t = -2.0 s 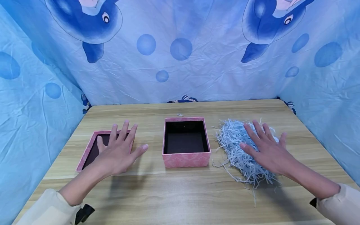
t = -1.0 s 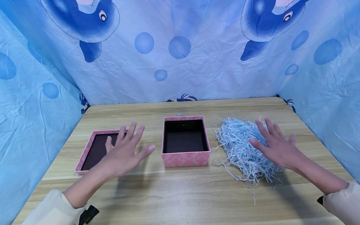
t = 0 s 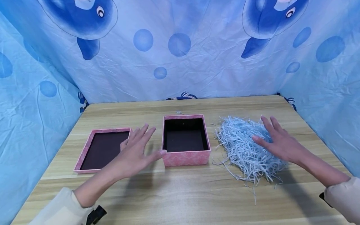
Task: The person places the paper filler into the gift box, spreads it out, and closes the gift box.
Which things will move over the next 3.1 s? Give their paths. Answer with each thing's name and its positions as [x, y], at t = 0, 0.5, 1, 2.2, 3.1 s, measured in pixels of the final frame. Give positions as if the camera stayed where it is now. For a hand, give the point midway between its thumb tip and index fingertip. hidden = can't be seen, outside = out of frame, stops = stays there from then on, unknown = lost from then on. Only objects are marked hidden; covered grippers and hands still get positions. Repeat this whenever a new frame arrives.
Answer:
left hand: [156, 139] [161, 143] [164, 143] stops
right hand: [257, 127] [257, 127] [260, 127] [249, 139] [246, 144]

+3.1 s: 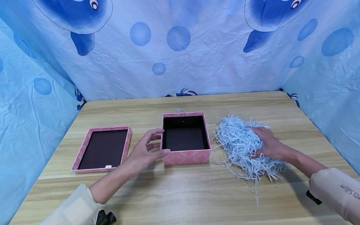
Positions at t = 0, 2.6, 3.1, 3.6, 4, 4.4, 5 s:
light blue shredded paper filler: [246, 148] hidden hidden hidden [233, 117] [221, 119] [205, 125]

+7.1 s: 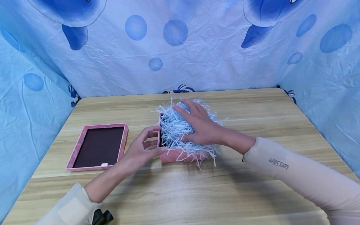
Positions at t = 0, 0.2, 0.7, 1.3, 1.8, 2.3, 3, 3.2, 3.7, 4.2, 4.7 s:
right hand: [173, 122] [171, 124] [166, 128] [162, 131] unknown

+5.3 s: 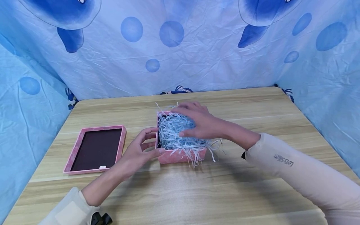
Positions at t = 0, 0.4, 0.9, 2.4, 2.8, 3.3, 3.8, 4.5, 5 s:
right hand: [171, 122] [178, 118] [187, 118] [216, 130] [216, 137] [216, 142] [217, 145] stops

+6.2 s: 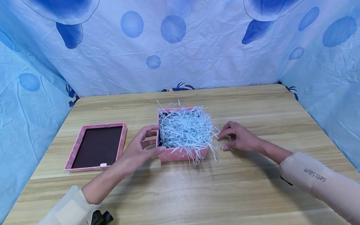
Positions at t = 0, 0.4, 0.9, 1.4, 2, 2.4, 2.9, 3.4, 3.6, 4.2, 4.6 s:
small loose blue paper strand: [222, 146] [222, 144] [224, 140] [223, 134] [224, 120] [223, 112] [211, 108] [195, 110] [189, 111] [177, 120] [175, 126]
right hand: [219, 145] [220, 145] [219, 139] [220, 133] [220, 120] [220, 113] [208, 109] [191, 109] [186, 110] [172, 120] [170, 125]

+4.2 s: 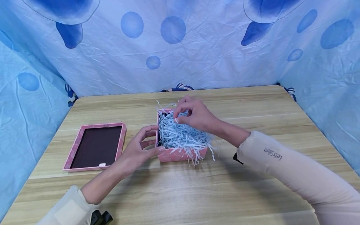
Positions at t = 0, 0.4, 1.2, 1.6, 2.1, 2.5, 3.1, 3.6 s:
right hand: [172, 120] [169, 125] [171, 127] [172, 117] [180, 105] [189, 105] [197, 112] [193, 112]

